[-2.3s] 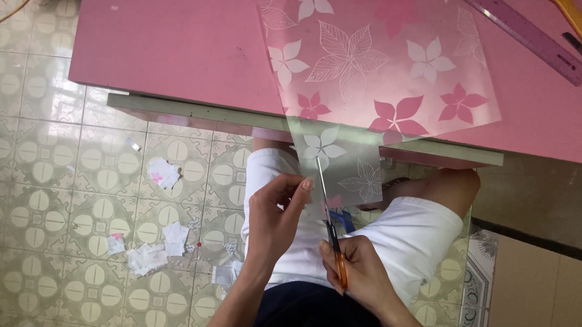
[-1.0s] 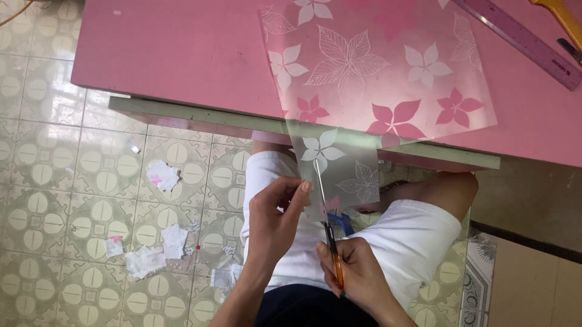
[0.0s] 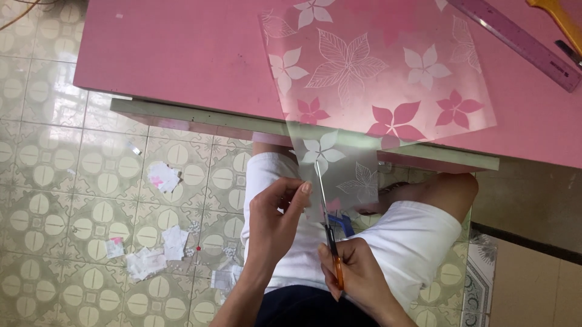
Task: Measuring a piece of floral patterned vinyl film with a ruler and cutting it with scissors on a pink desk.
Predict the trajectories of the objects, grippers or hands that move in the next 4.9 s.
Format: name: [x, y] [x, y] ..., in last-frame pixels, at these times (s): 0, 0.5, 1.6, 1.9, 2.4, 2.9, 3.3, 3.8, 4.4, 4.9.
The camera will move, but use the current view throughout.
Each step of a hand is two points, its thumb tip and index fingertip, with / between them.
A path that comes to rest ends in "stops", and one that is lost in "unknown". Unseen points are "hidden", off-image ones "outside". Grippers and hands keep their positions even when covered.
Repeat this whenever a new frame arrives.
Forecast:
orange-handled scissors: [329, 231] [332, 227] [334, 223] [333, 223] [333, 222] [343, 222] [429, 224] [369, 222] [356, 164] [339, 132]
floral vinyl film sheet: [373, 84] [374, 86] [374, 87] [374, 87] [374, 87] [366, 71] [366, 70] [367, 67] [363, 68] [361, 63]
left hand: [308, 186]/[310, 195] [310, 188]/[312, 198] [312, 191]/[313, 202] [312, 190]/[313, 201] [301, 194]/[306, 171] [316, 177]/[322, 177] [288, 169]/[298, 158] [278, 166]/[286, 176] [282, 163]/[294, 176] [283, 165]/[293, 178]
right hand: [314, 245]/[336, 287] [319, 242]/[337, 288] [320, 238]/[342, 280] [318, 236]/[340, 277] [321, 236]/[337, 277] [375, 228]/[353, 281] [433, 260]/[399, 277] [376, 247]/[368, 268] [360, 187]/[398, 198] [328, 151]/[388, 158]

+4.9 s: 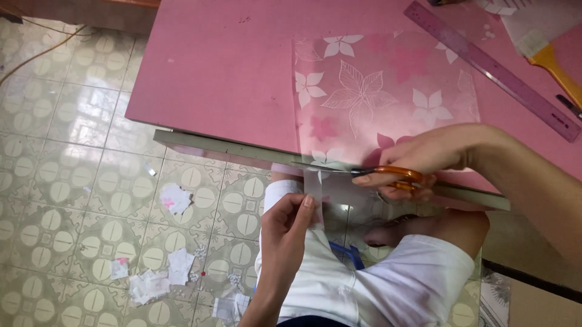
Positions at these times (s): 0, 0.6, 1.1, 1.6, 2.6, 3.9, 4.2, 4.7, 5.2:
orange-handled scissors: [364, 172] [366, 153] [528, 249] [413, 255] [503, 267] [534, 244] [404, 301] [402, 275] [405, 269]
floral vinyl film sheet: [382, 111] [384, 105] [384, 105] [386, 110] [339, 123] [348, 136] [341, 138] [344, 143] [342, 148]
narrow translucent vinyl strip: [314, 195] [264, 170] [264, 61] stops
left hand: [309, 198]/[318, 211] [264, 175]/[271, 191] [277, 109]/[272, 105] [361, 81]/[357, 19] [307, 18]/[278, 52] [400, 201]/[401, 210] [393, 207]/[391, 214] [397, 219]/[392, 231] [398, 223]/[398, 240]
right hand: [354, 189]/[409, 198] [385, 170]/[420, 174] [536, 291]/[487, 289] [380, 241]/[382, 242] [424, 242]/[453, 269] [487, 220]/[474, 224] [399, 307]/[389, 324] [393, 283]/[401, 314] [395, 279]/[404, 311]

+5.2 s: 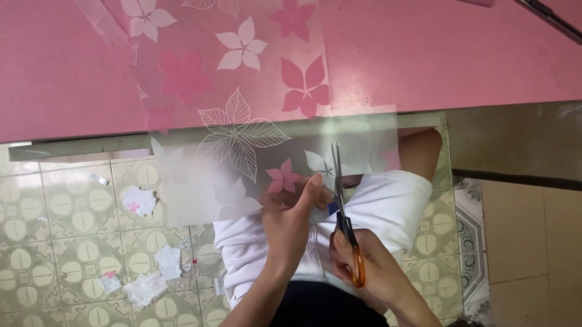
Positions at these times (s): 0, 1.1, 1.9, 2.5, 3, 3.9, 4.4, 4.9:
orange-handled scissors: [343, 218] [338, 215] [338, 215] [357, 244] [378, 244] [368, 228] [334, 201] [299, 185]
floral vinyl film sheet: [244, 104] [241, 104] [240, 105] [198, 71] [210, 33] [351, 72] [359, 73] [336, 91]
left hand: [318, 174]/[324, 193] [316, 175]/[323, 193] [314, 175]/[319, 192] [249, 157]/[238, 154] [188, 89]/[157, 72] [221, 44]/[158, 7] [225, 52]/[207, 41] [204, 99]/[191, 80]
right hand: [332, 233]/[350, 261] [327, 228]/[346, 260] [326, 227]/[342, 256] [353, 265]/[351, 276] [380, 275]/[380, 272] [368, 261]/[363, 261] [326, 218]/[343, 250] [299, 197]/[320, 222]

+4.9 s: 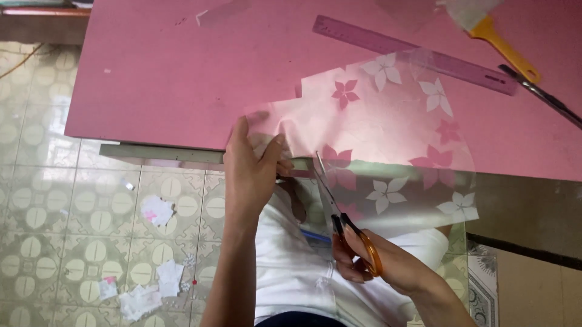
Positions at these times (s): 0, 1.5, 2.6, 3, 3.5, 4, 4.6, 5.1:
orange-handled scissors: [340, 218] [324, 207] stops
floral vinyl film sheet: [387, 145] [372, 150] stops
left hand: [279, 135]/[271, 119] [286, 161]/[272, 138] stops
right hand: [341, 228]/[354, 255] [320, 223]/[338, 243] [318, 222]/[336, 243] stops

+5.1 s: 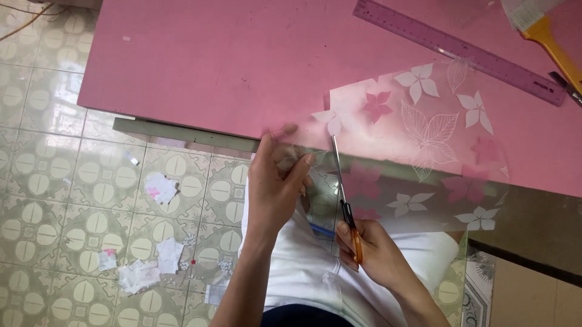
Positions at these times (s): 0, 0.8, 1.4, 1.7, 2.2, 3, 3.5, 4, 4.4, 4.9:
right hand: [335, 222]/[358, 246] [334, 223]/[351, 250] [333, 224]/[353, 259] [334, 222]/[353, 261] [334, 222]/[351, 255] [333, 216]/[351, 248] [333, 216]/[355, 249] [332, 217]/[352, 243] [333, 216]/[352, 251] [333, 210]/[352, 247]

